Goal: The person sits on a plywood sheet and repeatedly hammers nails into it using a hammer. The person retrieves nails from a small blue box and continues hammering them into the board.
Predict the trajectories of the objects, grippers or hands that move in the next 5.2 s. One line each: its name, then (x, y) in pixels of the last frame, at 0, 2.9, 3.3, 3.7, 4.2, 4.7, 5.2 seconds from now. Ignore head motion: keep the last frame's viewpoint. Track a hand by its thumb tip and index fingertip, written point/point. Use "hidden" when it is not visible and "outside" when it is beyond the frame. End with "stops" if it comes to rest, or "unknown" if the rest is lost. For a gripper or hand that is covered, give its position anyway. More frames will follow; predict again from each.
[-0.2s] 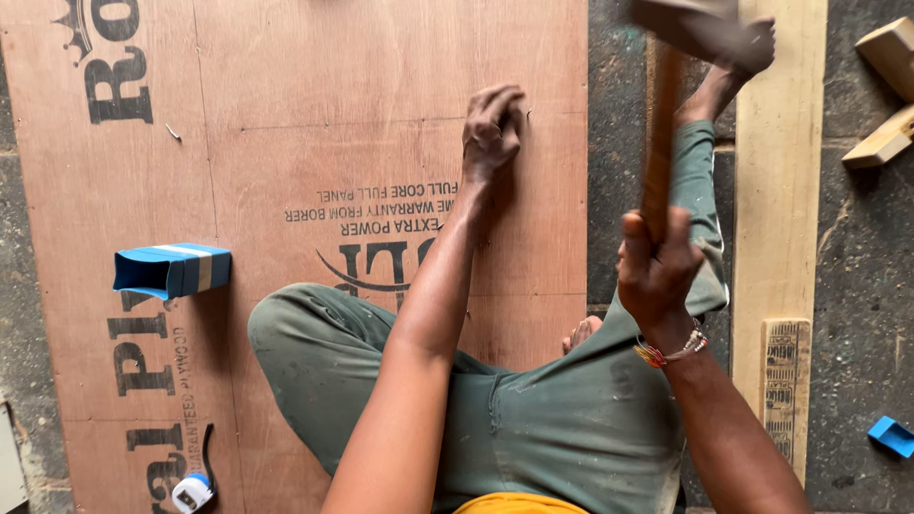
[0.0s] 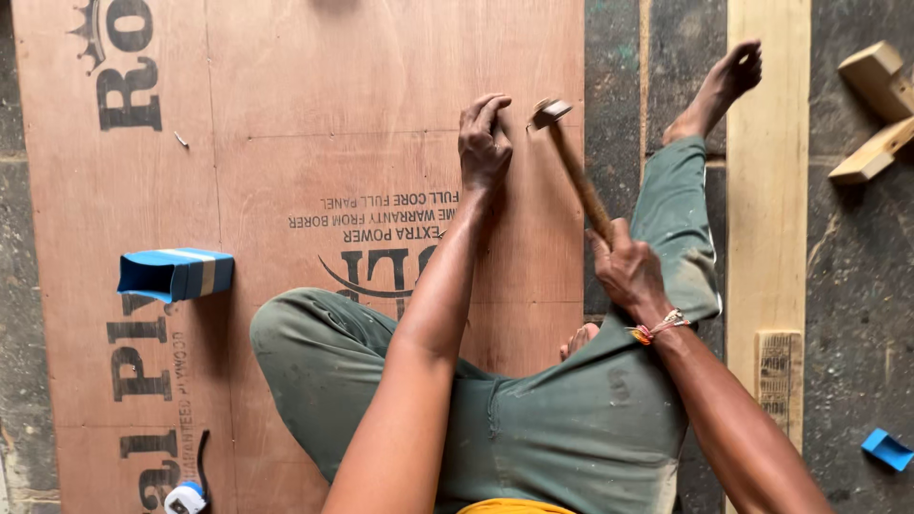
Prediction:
wooden-handled hammer: (577, 174) hidden hidden (582, 165) (582, 165) (582, 165) (542, 133)
bunch of loose nails: hidden hidden hidden (467, 234) (395, 130) stops
left hand: (494, 120)/(507, 101) outside/(273, 510) outside (372, 417)/(364, 406) (374, 435)/(357, 421) (353, 390)/(327, 371) (305, 342)/(298, 337)

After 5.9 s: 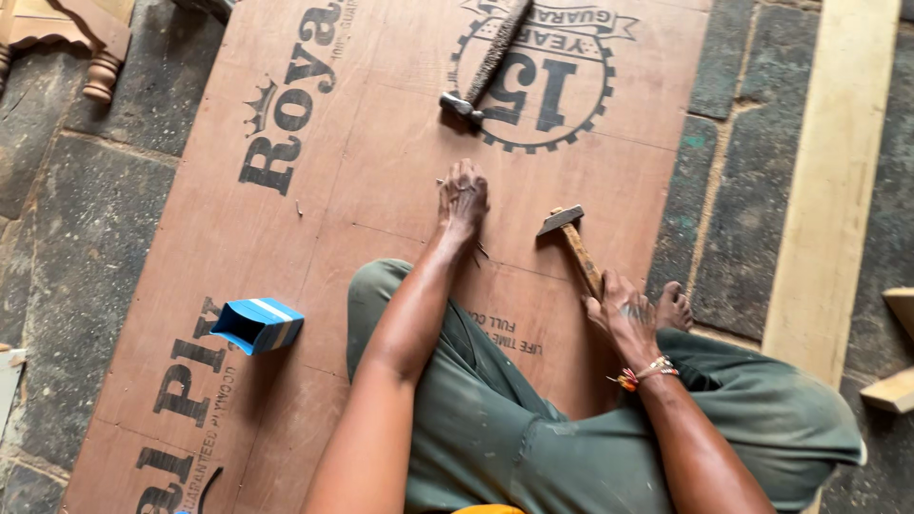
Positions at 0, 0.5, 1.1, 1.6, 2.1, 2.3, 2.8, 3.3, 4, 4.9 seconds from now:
wooden-handled hammer: (578, 254) (573, 246) (576, 250) (577, 255) (579, 256) (577, 246) (562, 199) (536, 192) (470, 121) (536, 60)
small metal nail: (465, 126) (456, 83) (370, 75) (411, 85) stops
left hand: (475, 183)/(474, 178) (465, 92)/(454, 80) (370, 76)/(369, 75) (413, 85)/(414, 84) (417, 89)/(420, 89) (416, 89)/(418, 88) (419, 87)/(420, 86) (419, 86)/(421, 85) (413, 84)/(420, 86) (390, 93)/(389, 68)
right hand: (586, 299)/(608, 283) (568, 280)/(589, 267) (565, 278)/(588, 265) (564, 278)/(589, 267) (569, 278)/(590, 272) (565, 264)/(578, 265) (538, 233)/(534, 241) (518, 230)/(520, 236) (470, 156)/(484, 169) (477, 133)/(489, 139)

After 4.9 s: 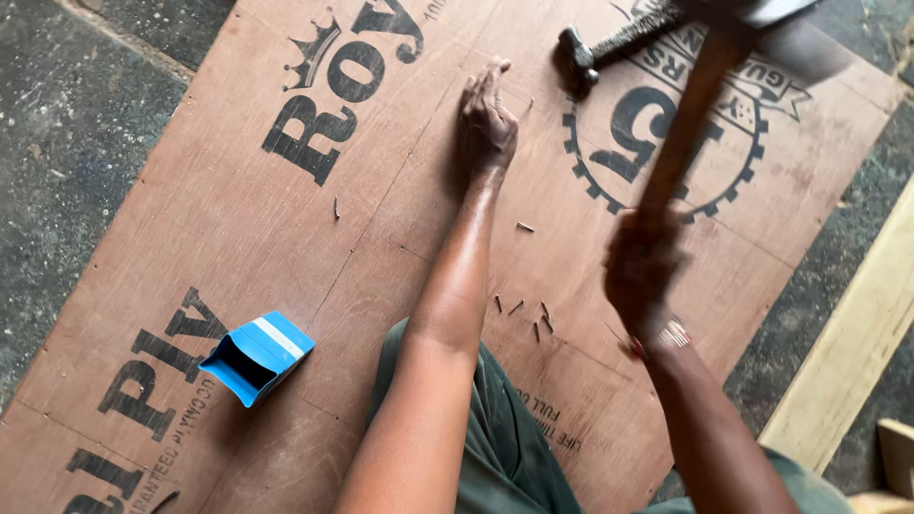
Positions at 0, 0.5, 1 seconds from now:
wooden-handled hammer: (690, 121) (575, 163) (610, 145)
right hand: (613, 215)/(619, 221) (588, 221)/(602, 226) (612, 218)/(623, 227)

